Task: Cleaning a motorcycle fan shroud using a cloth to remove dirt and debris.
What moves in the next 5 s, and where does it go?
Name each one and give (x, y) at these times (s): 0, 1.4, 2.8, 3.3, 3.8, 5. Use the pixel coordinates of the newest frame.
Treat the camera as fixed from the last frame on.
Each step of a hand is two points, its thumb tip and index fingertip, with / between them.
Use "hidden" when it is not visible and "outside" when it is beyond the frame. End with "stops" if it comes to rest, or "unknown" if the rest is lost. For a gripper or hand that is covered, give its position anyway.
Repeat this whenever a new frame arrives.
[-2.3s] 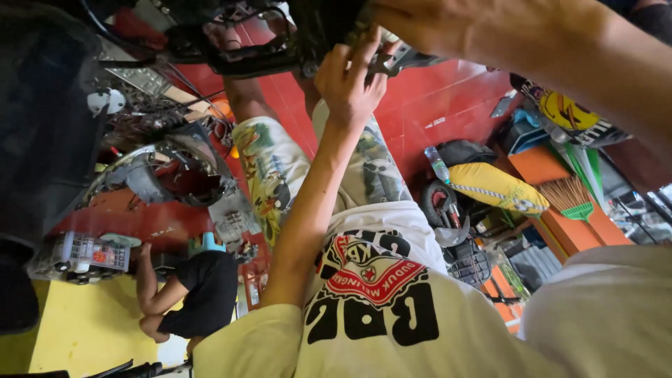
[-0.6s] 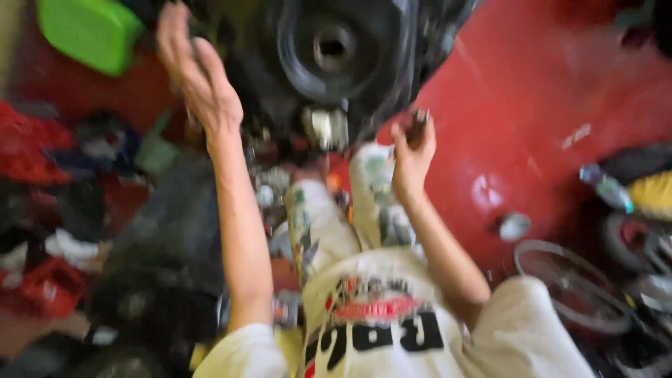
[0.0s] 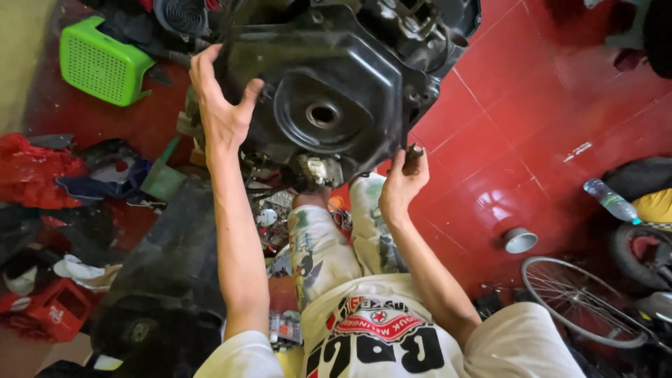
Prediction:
black motorcycle fuel tank: (320, 92) (255, 112) (346, 122) (339, 108) (329, 110) (329, 110)
steel open-end wrench: (413, 159) (291, 16) hidden hidden hidden hidden
left hand: (266, 80)/(223, 48) (233, 154)/(227, 150) (325, 162)/(341, 153) (314, 142)/(335, 138) (311, 154)/(332, 146) (291, 168)/(309, 162)
right hand: (400, 152)/(401, 153) (285, 14)/(282, 13) unknown

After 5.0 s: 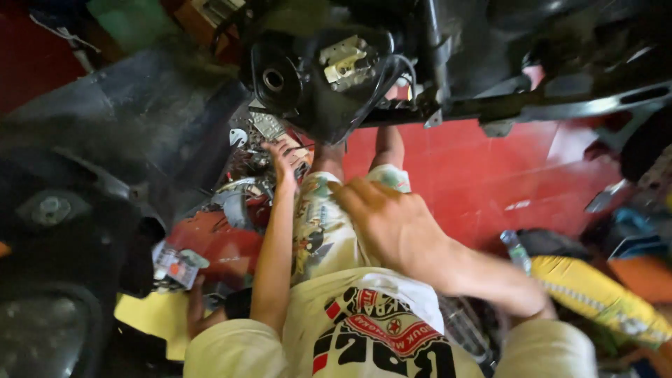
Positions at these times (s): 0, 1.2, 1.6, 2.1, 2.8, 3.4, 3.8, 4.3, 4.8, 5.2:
steel open-end wrench: hidden (259, 242) (169, 234) (72, 283) (87, 263) (50, 256) (47, 211) (386, 279) (648, 91) outside
left hand: (261, 143)/(284, 139) (240, 260)/(250, 235) (75, 290)/(87, 247) (33, 307)/(42, 263) (32, 329)/(43, 297) (217, 231)/(206, 226) (165, 215)/(171, 210) (262, 338)/(325, 252) outside/(664, 41) outside
right hand: (357, 209)/(337, 187) (266, 246)/(272, 244) (207, 231)/(217, 233) (112, 280)/(126, 278) (142, 223)/(135, 207) (74, 249)/(57, 242) (117, 210)/(106, 191) (449, 273)/(471, 251) (615, 120)/(638, 90) outside

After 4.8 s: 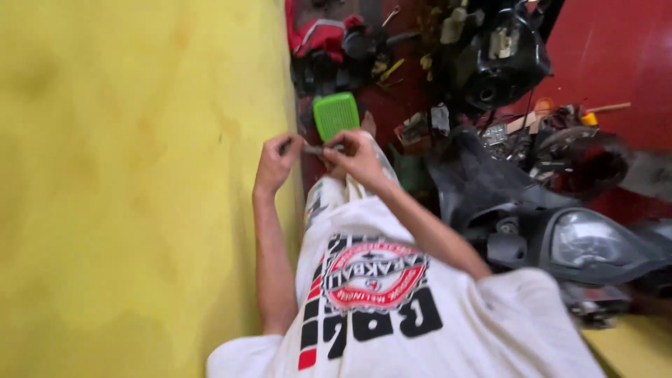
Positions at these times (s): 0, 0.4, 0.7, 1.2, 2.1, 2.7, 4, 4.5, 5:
steel open-end wrench: (318, 150) (296, 131) (254, 120) (230, 101) (249, 91) (258, 99) (388, 69) (367, 82) (353, 104)
green plastic stool: (336, 114) (336, 114) (336, 114) (336, 114) (336, 114) (336, 114) (312, 146) (309, 150) (318, 167)
black plastic fan shroud: (358, 45) (358, 45) (358, 45) (358, 45) (358, 45) (358, 45) (358, 45) (358, 45) (344, 87)
left hand: (301, 140)/(304, 149) (284, 125)/(280, 136) (251, 108)/(247, 117) (227, 86)/(220, 97) (248, 83)/(241, 94) (255, 88)/(252, 98) (388, 54)/(377, 58) (363, 69)/(351, 71) (347, 89)/(332, 91)
right hand: (325, 156)/(326, 147) (306, 142)/(311, 131) (339, 139)/(339, 135) (347, 183)/(344, 182) (349, 150)/(348, 148) (323, 112)/(326, 106) (320, 142)/(322, 141) (316, 153)/(317, 154) (347, 98)/(368, 109)

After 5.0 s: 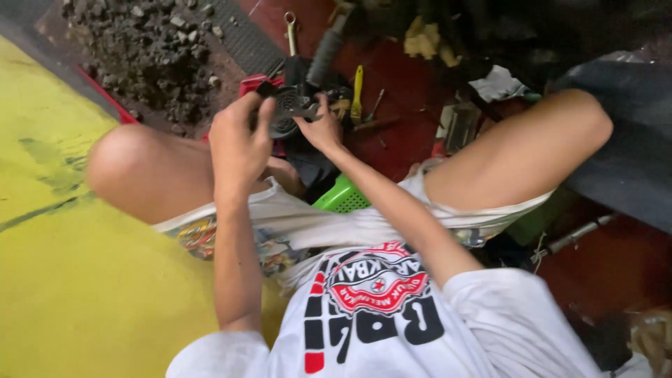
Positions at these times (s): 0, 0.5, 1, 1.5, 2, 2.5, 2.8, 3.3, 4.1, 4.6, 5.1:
black plastic fan shroud: (288, 113) (333, 100) (352, 73) (314, 90) (279, 83) (260, 75) (247, 73) (231, 67) (335, 66) (401, 91) (362, 122)
dark grey cloth: (310, 147) (310, 147) (310, 147) (310, 147) (310, 147) (310, 147) (310, 147) (321, 66) (527, 76) (565, 99) (451, 140)
wooden-handled screwdriver: hidden hidden hidden hidden hidden hidden hidden hidden (490, 56) (514, 120) (502, 184)
left hand: (271, 103)/(266, 121) (316, 155)/(311, 159) (291, 101)/(284, 96) (274, 83)/(282, 78) (239, 87)/(247, 76) (219, 87)/(231, 82) (211, 80)/(213, 79) (183, 72)/(189, 63) (274, 98)/(276, 43) (336, 78)/(337, 35) (323, 79)/(337, 57)
right hand: (294, 115)/(317, 101) (365, 99)/(367, 98) (378, 94)/(374, 93) (375, 105)/(374, 97) (355, 152)/(350, 149) (326, 172)/(314, 150) (307, 160)/(307, 147) (329, 112)/(327, 108) (463, 63)/(468, 59) (478, 104)/(481, 107) (475, 134)/(473, 143)

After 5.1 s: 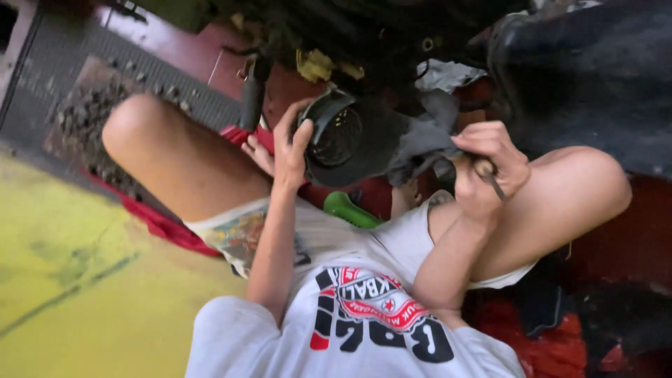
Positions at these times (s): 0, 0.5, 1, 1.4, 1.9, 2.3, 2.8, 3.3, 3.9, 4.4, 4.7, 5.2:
black plastic fan shroud: (342, 139) (329, 120) (375, 155) (356, 154) (352, 167) stops
dark grey cloth: (423, 142) (409, 136) (413, 146) (420, 151) (425, 143) (449, 156) (452, 159) (485, 157) (508, 224) (481, 212) (480, 227) (415, 211)
wooden-handled screwdriver: (486, 171) (474, 148) (479, 152) (467, 137) (482, 139) (492, 142) (457, 199) (417, 198) (407, 210) (406, 216) (409, 216) hidden
left hand: (311, 120)/(319, 99) (340, 135)/(324, 109) (336, 147)/(317, 118) (329, 130)/(335, 134) (327, 118)/(317, 116) (382, 134)/(385, 126) (412, 107)/(422, 107) (423, 169)/(447, 162) (390, 132)/(395, 126) (422, 195)/(436, 157) (417, 165)/(417, 164) (396, 161)/(395, 156)
right hand: (451, 135)/(451, 142) (444, 133)/(450, 128) (438, 124)/(446, 122) (437, 125)/(443, 120) (448, 124)/(454, 120) (459, 127)/(463, 121) (441, 189)/(440, 178) (408, 195)/(403, 183) (403, 201)/(396, 209) (397, 204)/(396, 207) (405, 207)/(410, 191) (379, 174)/(393, 162)

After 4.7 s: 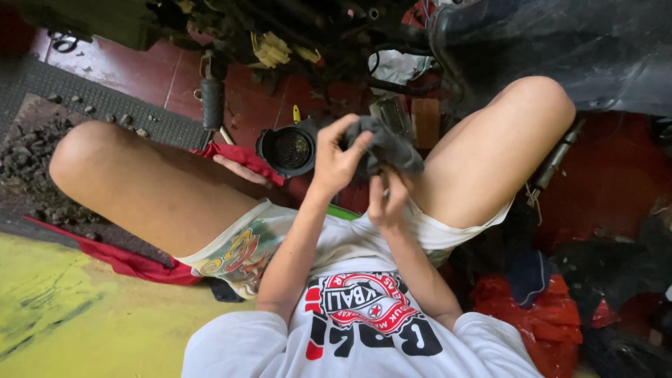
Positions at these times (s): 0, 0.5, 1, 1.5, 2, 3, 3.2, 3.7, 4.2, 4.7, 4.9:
black plastic fan shroud: (289, 149) (289, 149) (297, 152) (280, 143) (174, 159) (264, 178) (276, 156) (315, 168) (326, 152) (254, 169) (252, 180)
dark grey cloth: (383, 150) (348, 150) (368, 157) (377, 155) (378, 173) (348, 213) (353, 206) (356, 173) (332, 192) (344, 186) (347, 189)
left hand: (374, 134)/(374, 133) (354, 137)/(352, 132) (287, 150)/(261, 152) (276, 133)/(264, 119) (200, 141)/(168, 68) (320, 211)/(263, 88) (284, 182)/(296, 107) (291, 166)/(295, 148) (293, 178)/(290, 141) (272, 178)/(290, 142) (295, 187)/(294, 142)
right hand: (377, 179)/(378, 162) (345, 156)/(355, 140) (391, 153)/(399, 138) (411, 143)/(407, 135) (393, 159)/(370, 130) (364, 161)/(357, 121) (357, 175)/(347, 133) (355, 182)/(331, 157) (350, 164)/(335, 138) (354, 173)/(345, 145) (358, 167)/(349, 138)

